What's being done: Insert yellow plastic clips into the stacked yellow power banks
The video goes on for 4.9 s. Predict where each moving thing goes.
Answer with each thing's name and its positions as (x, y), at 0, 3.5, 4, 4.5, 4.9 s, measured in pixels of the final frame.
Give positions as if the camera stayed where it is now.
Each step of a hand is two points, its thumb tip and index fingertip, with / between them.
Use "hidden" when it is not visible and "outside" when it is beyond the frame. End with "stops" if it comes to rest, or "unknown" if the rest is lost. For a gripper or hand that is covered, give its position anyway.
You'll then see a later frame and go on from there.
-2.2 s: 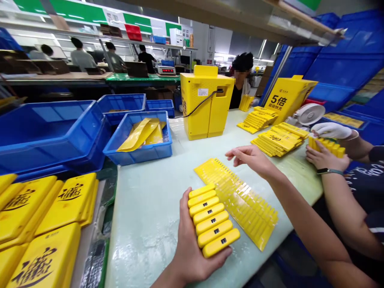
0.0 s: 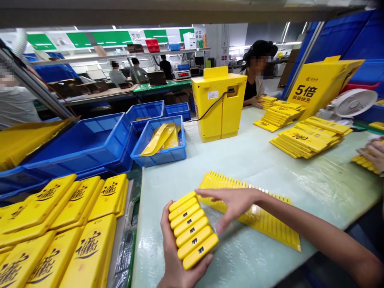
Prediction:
stack of yellow power banks: (191, 230) hidden hidden (202, 225) (201, 225)
thin yellow plastic strip: hidden hidden (198, 185) (176, 208) (178, 216)
right hand: (212, 227)/(194, 190) (201, 196)/(200, 194) (199, 182)/(201, 185) (170, 213)/(193, 200) (178, 221)/(198, 215)

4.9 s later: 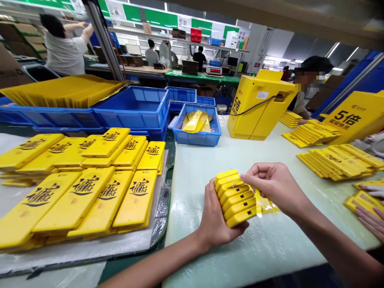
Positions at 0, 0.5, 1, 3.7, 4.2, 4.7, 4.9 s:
thin yellow plastic strip: (231, 179) (230, 186) (236, 184) (228, 186) stops
thin yellow plastic strip: (259, 204) (258, 205) (284, 214) (232, 198) stops
left hand: (248, 225)/(217, 179) (249, 225)/(218, 179) (250, 227)/(219, 178) (241, 218)/(218, 175) unknown
right hand: (237, 181)/(248, 184) (240, 183)/(250, 187) (243, 190)/(246, 184) (240, 170)/(235, 170) (234, 178)/(231, 180) (239, 184)/(238, 183) (234, 182)/(235, 182)

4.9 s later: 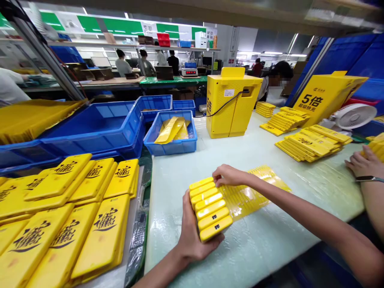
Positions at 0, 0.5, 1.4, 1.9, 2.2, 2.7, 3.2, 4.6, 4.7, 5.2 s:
stack of yellow power banks: (210, 209) (212, 205) (216, 207) (214, 208) (216, 207) (214, 208) (216, 208) (217, 208) (218, 208) (219, 210)
thin yellow plastic strip: hidden (225, 165) (212, 221) (220, 216) (220, 215) (218, 217) (220, 217) (221, 220) (221, 219) (224, 221)
thin yellow plastic strip: hidden hidden (240, 242) (226, 229) (228, 222) (213, 236) (225, 226) (224, 231) (224, 231) (227, 232)
thin yellow plastic strip: hidden hidden (247, 246) (262, 243) (273, 241) (270, 275) (283, 237) (259, 251) (258, 252) hidden
left hand: (222, 234)/(192, 188) (226, 233)/(192, 187) (230, 234)/(195, 191) (231, 235)/(195, 191) (231, 234)/(195, 191) (232, 236)/(194, 191) (230, 234)/(195, 191) (231, 236)/(201, 192) (232, 237)/(203, 192) (234, 244)/(197, 190)
right hand: (218, 187)/(219, 186) (228, 166)/(234, 168) (218, 216)/(232, 218) (222, 232)/(231, 214) (230, 225)/(235, 206) (222, 228)/(221, 228) (231, 198)/(231, 198) (209, 220)/(216, 216) (209, 221)/(214, 213) (216, 211)/(215, 212)

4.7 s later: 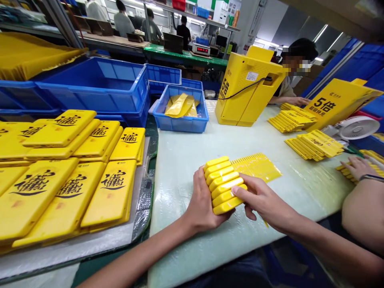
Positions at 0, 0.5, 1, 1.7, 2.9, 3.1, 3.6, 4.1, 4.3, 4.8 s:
thin yellow plastic strip: (266, 222) hidden hidden hidden (268, 214) (264, 219) (271, 214) (263, 209) hidden hidden
left hand: (233, 211)/(214, 168) (234, 218)/(206, 166) (240, 215)/(210, 163) (238, 213)/(210, 161) (238, 213)/(210, 162) (240, 210)/(210, 162) (241, 211)/(213, 161) (239, 211)/(210, 159) (239, 211)/(211, 160) (241, 227)/(209, 161)
right hand: (223, 191)/(221, 189) (233, 183)/(225, 187) (227, 198)/(220, 185) (239, 178)/(225, 182) (229, 192)/(222, 166) (224, 194)/(222, 171) (226, 195)/(224, 171) (225, 196)/(226, 171) (230, 184)/(225, 173) (177, 140)/(178, 139)

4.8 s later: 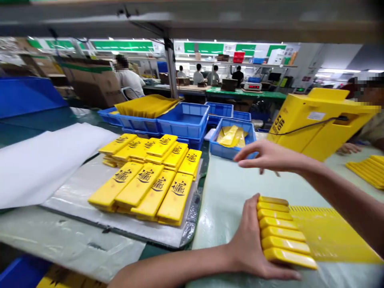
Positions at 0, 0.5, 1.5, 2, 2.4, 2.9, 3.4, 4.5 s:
stack of yellow power banks: (282, 232) (284, 231) (277, 224) (278, 227) (277, 223) (280, 224) (283, 229) (284, 228)
single yellow power bank: (191, 162) (198, 162) (249, 174) (279, 189) (276, 186) (277, 187) (280, 190) (277, 191)
thin yellow plastic strip: (290, 256) (293, 256) (283, 248) (284, 253) (283, 247) (286, 248) (291, 255) (292, 255)
thin yellow plastic strip: hidden hidden hidden (294, 191) (278, 175) (272, 186) (276, 189) (283, 188)
left hand: outside/(259, 193) outside/(263, 193) (296, 278)/(258, 191) (295, 282)/(257, 190) (292, 276)/(253, 187) (299, 285)/(257, 185) (304, 286)/(261, 188) (302, 282)/(260, 187)
right hand: (236, 166)/(234, 165) (204, 163)/(203, 164) (256, 174)/(256, 171) (262, 191)/(256, 185) (282, 173)/(269, 167) (276, 179)/(275, 178) (279, 183)/(279, 183) (288, 183)/(292, 184)

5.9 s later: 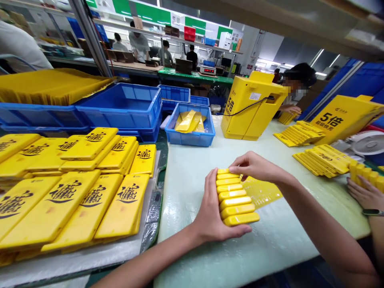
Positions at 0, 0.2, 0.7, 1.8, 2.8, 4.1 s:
left hand: (252, 236)/(216, 169) (251, 234)/(215, 167) (251, 231)/(216, 167) (248, 229)/(216, 167) (248, 228)/(217, 167) (247, 226)/(216, 167)
right hand: (227, 168)/(231, 173) (225, 170)/(235, 176) (226, 156)/(226, 169) (225, 167)/(224, 170) (224, 167)/(222, 171) (235, 185)/(237, 191)

